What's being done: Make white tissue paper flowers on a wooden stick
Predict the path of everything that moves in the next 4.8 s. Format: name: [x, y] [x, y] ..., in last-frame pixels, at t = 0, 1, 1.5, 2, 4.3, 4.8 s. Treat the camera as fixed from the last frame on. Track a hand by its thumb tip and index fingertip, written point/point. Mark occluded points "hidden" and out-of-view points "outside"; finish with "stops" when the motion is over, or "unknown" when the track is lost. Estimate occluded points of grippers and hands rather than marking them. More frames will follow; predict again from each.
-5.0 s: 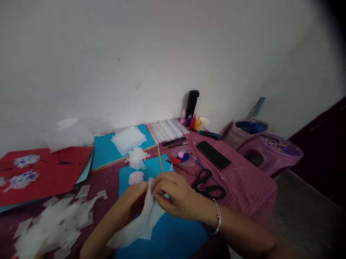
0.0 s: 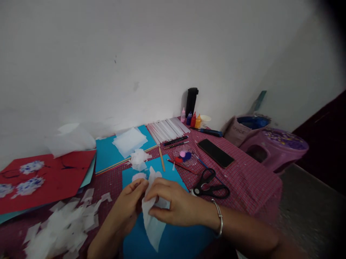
white tissue paper sheet: [153, 212] [153, 189] [151, 184] [150, 193] [146, 212] [149, 212]
left hand: [151, 182]/[145, 190] [148, 187]/[142, 201] [146, 180]/[142, 190] unknown
right hand: [152, 211]/[147, 207] [155, 198]/[153, 199] [154, 203]/[154, 201] [157, 197]/[155, 202] [156, 193]/[157, 195] [157, 193]/[158, 195]

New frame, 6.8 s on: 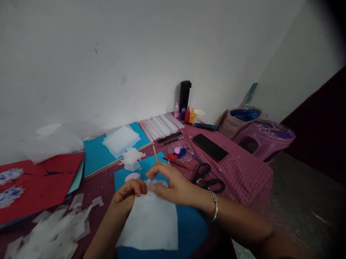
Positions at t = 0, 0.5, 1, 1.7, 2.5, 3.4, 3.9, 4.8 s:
white tissue paper sheet: [150, 219] [149, 200] [148, 202] [149, 198] [145, 185] [147, 190] [148, 191] [153, 214]
left hand: [141, 196]/[137, 198] [141, 208]/[144, 210] unknown
right hand: [151, 188]/[150, 181] [149, 184]/[153, 186] [153, 198]/[160, 198] [149, 200]/[158, 199] [150, 194]/[155, 190] [156, 189]/[158, 190] [152, 195]/[148, 183] [147, 208]/[150, 196]

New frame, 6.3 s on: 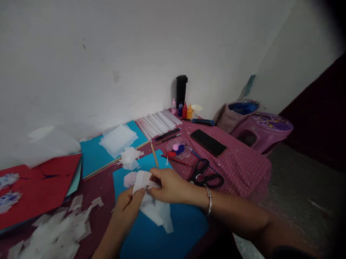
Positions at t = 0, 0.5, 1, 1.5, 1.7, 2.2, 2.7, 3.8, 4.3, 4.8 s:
white tissue paper sheet: [151, 200] [156, 208] [146, 201] [146, 197] [148, 198] [147, 200] [150, 193] [153, 199] stops
left hand: [145, 189]/[143, 200] [151, 192]/[146, 202] [135, 183]/[135, 192] [139, 185]/[139, 196] [143, 186]/[141, 199] [139, 183]/[137, 190] [146, 189]/[145, 184] [145, 193]/[147, 193] [147, 187]/[145, 190] [148, 188]/[149, 194]
right hand: [149, 190]/[151, 185] [149, 184]/[153, 190] [148, 187]/[153, 193] [145, 198]/[144, 169] [146, 201]/[140, 178] [149, 187]/[143, 180] [152, 181]/[147, 178] [153, 185]/[148, 180] [154, 182]/[152, 182] [154, 184]/[150, 184]

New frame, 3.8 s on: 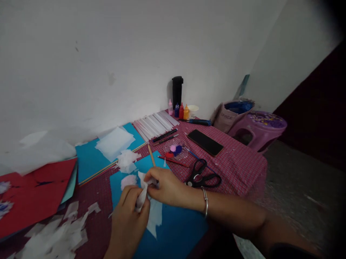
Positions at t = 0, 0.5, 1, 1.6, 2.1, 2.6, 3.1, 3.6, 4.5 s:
white tissue paper sheet: [151, 203] [153, 206] [153, 205] [147, 196] [141, 208] [151, 196] [149, 188] [146, 193] [147, 200]
left hand: [142, 196]/[144, 197] [144, 190]/[142, 193] [145, 192]/[146, 198] [139, 186]/[138, 185] [137, 191]/[134, 197] [146, 198]/[147, 206] [145, 201]/[148, 207] [137, 191]/[136, 176] [141, 193]/[135, 205]
right hand: [151, 188]/[145, 183] [152, 185]/[149, 185] [152, 187]/[147, 187] [151, 180]/[150, 181] [149, 192]/[146, 195] [146, 191]/[147, 175] [151, 188]/[154, 193] [149, 190]/[152, 193] [147, 187]/[154, 191]

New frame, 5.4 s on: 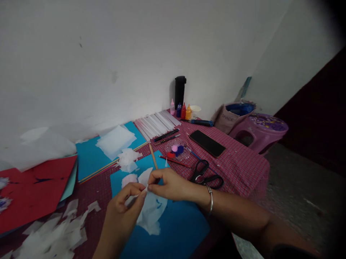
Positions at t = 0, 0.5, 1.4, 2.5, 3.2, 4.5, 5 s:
white tissue paper sheet: [150, 203] [144, 201] [151, 208] [151, 205] [134, 179] [128, 237] [150, 222]
left hand: [145, 191]/[139, 202] [135, 184]/[130, 191] [149, 196]/[146, 195] [140, 189]/[136, 184] [126, 183]/[126, 169] [119, 256]/[113, 258] [159, 224]/[155, 221]
right hand: [150, 188]/[151, 190] [150, 184]/[152, 186] [152, 191]/[152, 194] [151, 175]/[157, 174] [157, 162]/[145, 171] [146, 214]/[143, 206] [146, 200]/[157, 202]

